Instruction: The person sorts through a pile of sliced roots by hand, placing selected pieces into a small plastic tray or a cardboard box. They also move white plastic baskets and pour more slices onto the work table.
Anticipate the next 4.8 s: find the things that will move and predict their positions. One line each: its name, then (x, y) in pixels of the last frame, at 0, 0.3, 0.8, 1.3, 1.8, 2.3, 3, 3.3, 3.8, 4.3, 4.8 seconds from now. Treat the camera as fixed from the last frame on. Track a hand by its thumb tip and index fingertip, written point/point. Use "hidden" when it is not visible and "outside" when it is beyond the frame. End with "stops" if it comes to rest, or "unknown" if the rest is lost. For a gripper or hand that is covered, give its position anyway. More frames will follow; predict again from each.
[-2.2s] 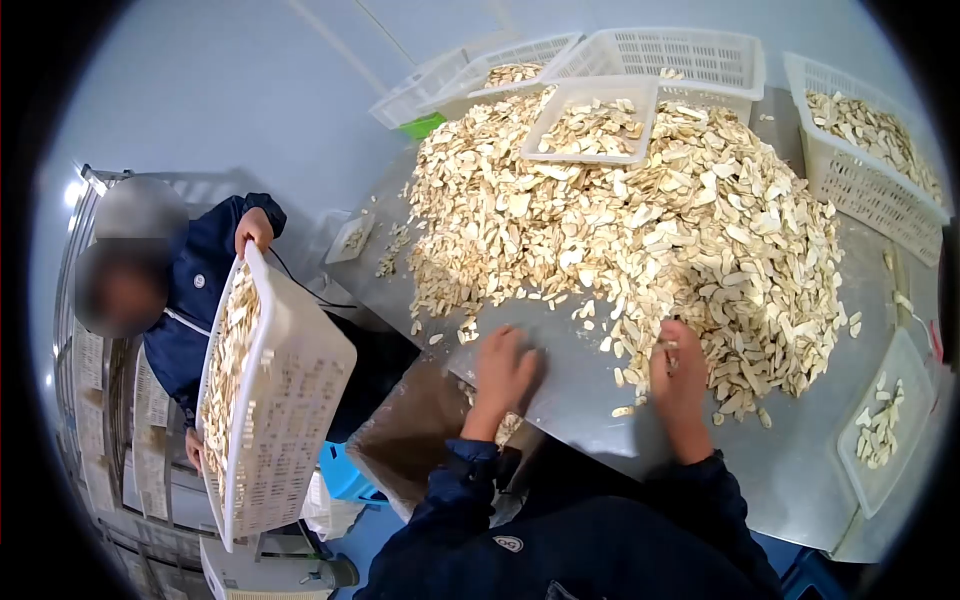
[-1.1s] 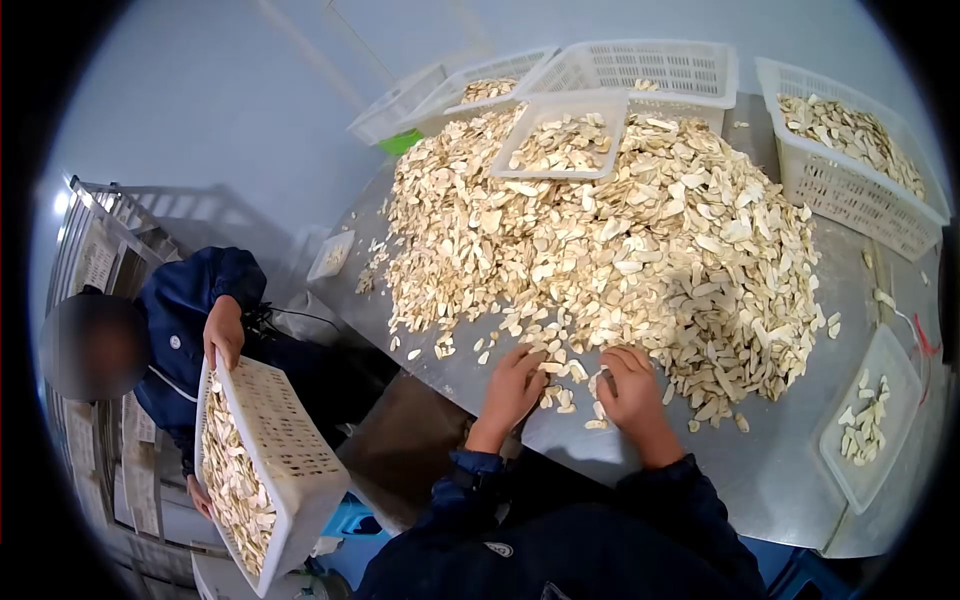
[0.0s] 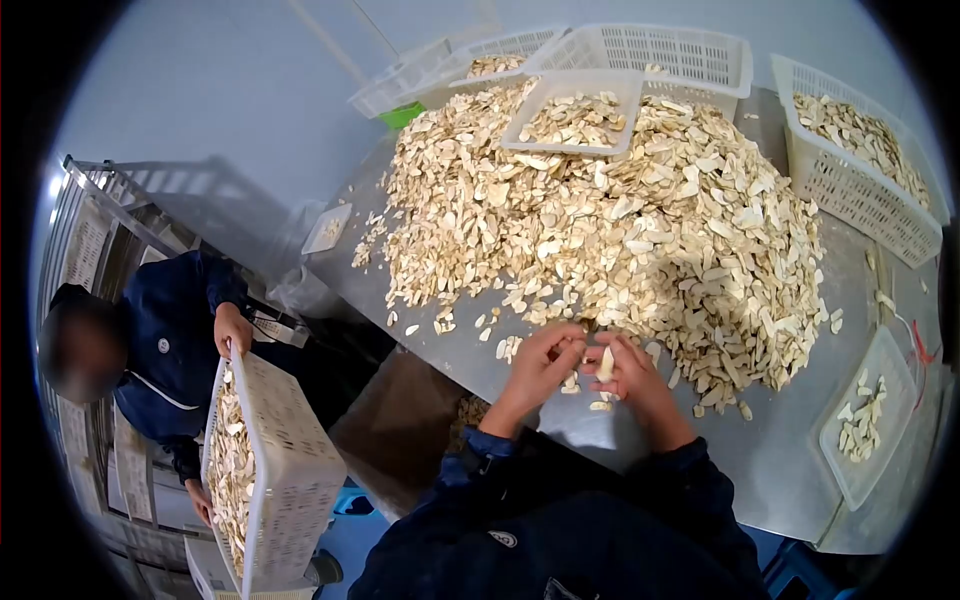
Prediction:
pale oval root slice: hidden hidden (596, 348) (571, 336) hidden hidden hidden hidden hidden hidden hidden
left hand: (577, 345)/(582, 339) (584, 360)/(591, 344) (595, 360)/(597, 343) (569, 346)/(566, 334) (558, 372)/(555, 366) (591, 389)/(590, 380) (525, 361)/(518, 350) (503, 348)/(510, 343) (524, 354)/(519, 345) (499, 354)/(504, 331) (533, 348)/(528, 338)
right hand: (612, 345)/(598, 340) (621, 344)/(610, 342) (605, 358)/(607, 347) (607, 355)/(607, 346) (611, 352)/(605, 348) (606, 353)/(596, 355) (599, 359)/(591, 364) stops

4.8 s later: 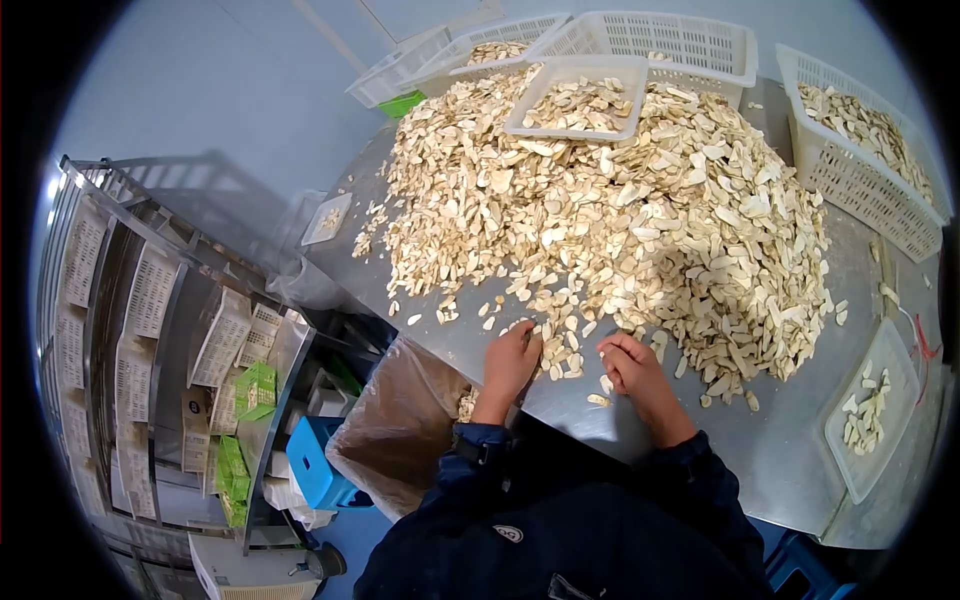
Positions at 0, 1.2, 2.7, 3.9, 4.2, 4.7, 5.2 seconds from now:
small bunch of root slices: hidden hidden hidden hidden (538, 358) (487, 339) (497, 342)
left hand: (539, 337)/(533, 327) (551, 361)/(539, 353) (547, 356)/(541, 349) (553, 361)/(547, 350) (549, 358)/(545, 354) (498, 338)/(491, 335) (507, 339)/(501, 335)

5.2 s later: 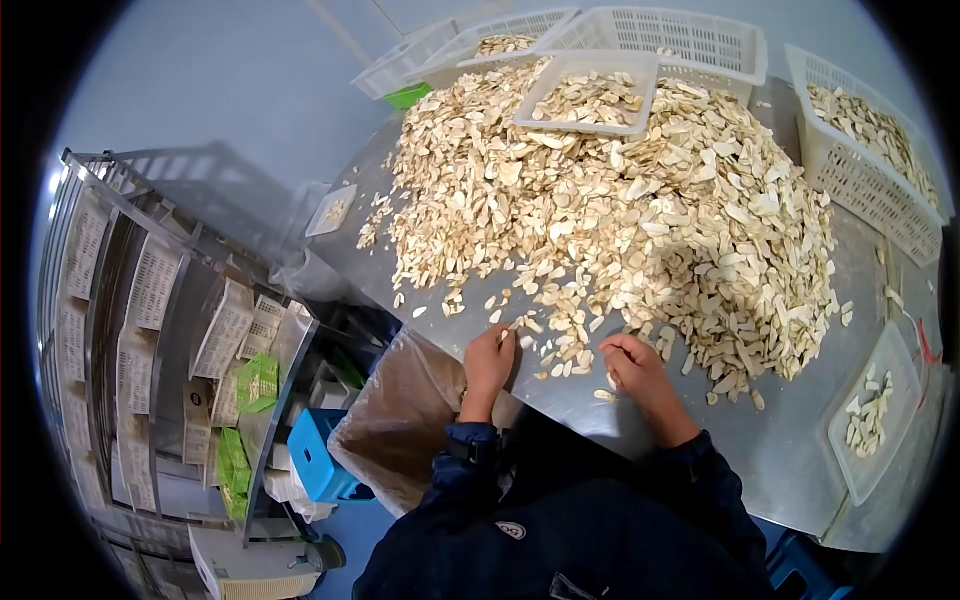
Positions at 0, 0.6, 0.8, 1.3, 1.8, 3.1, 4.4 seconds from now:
small bunch of root slices: (504, 336) (508, 341) (516, 347) (518, 349) (551, 363) (551, 369) (579, 354)
left hand: (514, 333)/(508, 329) (502, 321)/(509, 327) (507, 325)/(514, 328) (527, 331)/(530, 332) (562, 370)/(557, 358) (551, 348)/(562, 353) (582, 361)/(580, 347)
right hand: (608, 350)/(600, 351) (607, 351)/(598, 353) (607, 353)/(599, 353) (607, 352)/(599, 353) (607, 352)/(598, 352) (607, 349)/(597, 354) (625, 335)/(613, 342)

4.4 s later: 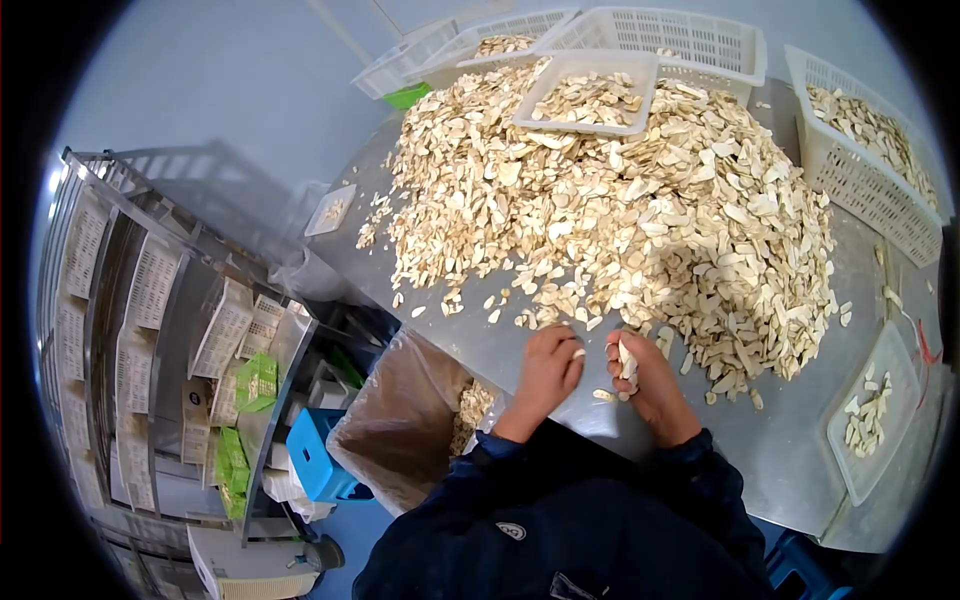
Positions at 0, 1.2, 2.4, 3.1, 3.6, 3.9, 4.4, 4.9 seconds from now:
handful of pale root slices: (627, 366) (620, 369) (607, 381) (618, 370) stops
left hand: (580, 361)/(579, 347) (537, 327)/(539, 314) (548, 338)/(544, 333) (542, 335)/(539, 331) (527, 335)/(524, 334) (536, 354)/(532, 348) (550, 319)/(550, 313) (561, 303)/(556, 311)
right hand: (624, 335)/(612, 342) (615, 340)/(602, 345) (599, 353)/(588, 357) (611, 342)/(600, 347) stops

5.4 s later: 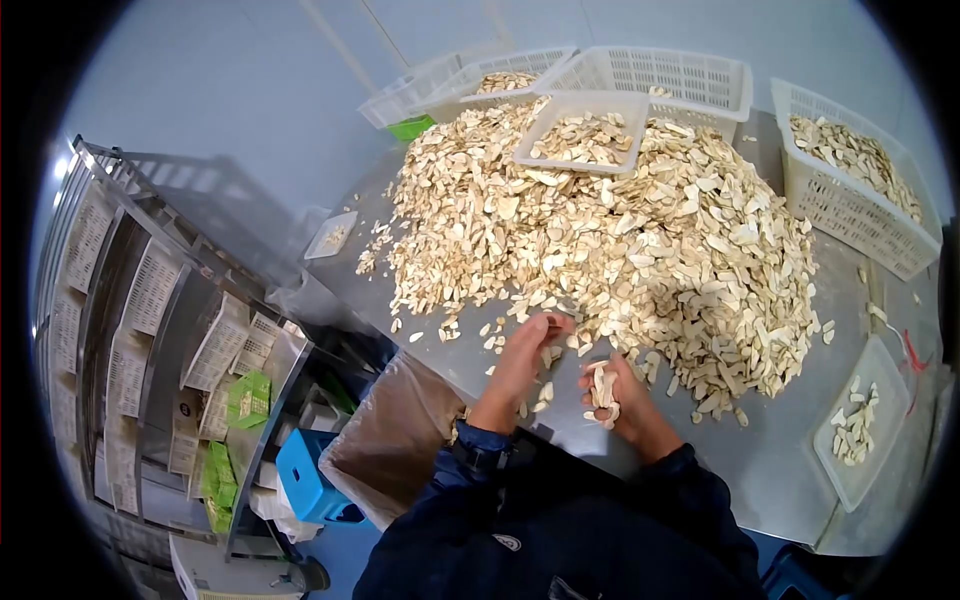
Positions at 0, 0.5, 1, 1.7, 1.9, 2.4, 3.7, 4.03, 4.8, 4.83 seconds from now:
handful of pale root slices: (603, 390) (615, 388) (627, 379) (645, 369) stops
left hand: (548, 324)/(564, 325) (546, 355)/(546, 342) (529, 350)/(531, 341) (593, 349)/(595, 342) (562, 343)/(563, 340) (591, 360)/(592, 355) (623, 328)/(626, 323) (614, 329)/(607, 321) (613, 317)/(610, 310) (613, 319)/(611, 311)
right hand: (610, 355)/(585, 371) (612, 359)/(597, 365) (626, 350)/(615, 355) (652, 340)/(641, 343) (651, 340)/(642, 344) (653, 343)/(643, 345) (654, 343)/(639, 344) (645, 347)/(633, 350) stops

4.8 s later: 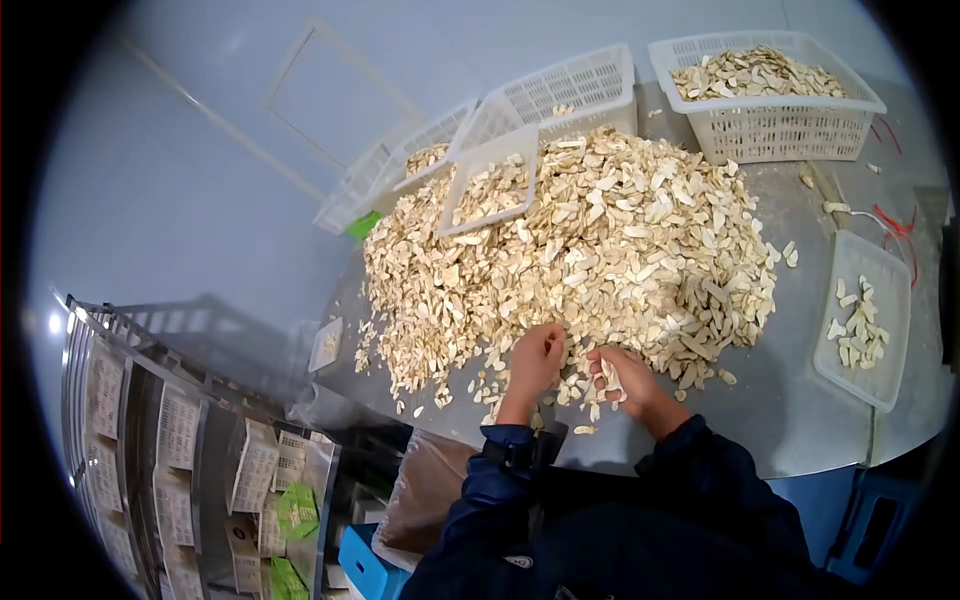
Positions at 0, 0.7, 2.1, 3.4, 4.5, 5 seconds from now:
left hand: (564, 338)/(561, 331) (560, 340)/(556, 325) (556, 344)/(552, 336) (557, 367)/(554, 359) (562, 392)/(565, 381) (544, 382)/(558, 384)
right hand: (603, 348)/(591, 360) (606, 347)/(593, 357) (611, 346)/(596, 349) (595, 351)/(584, 366) (578, 382)/(577, 380) (579, 382)/(576, 379)

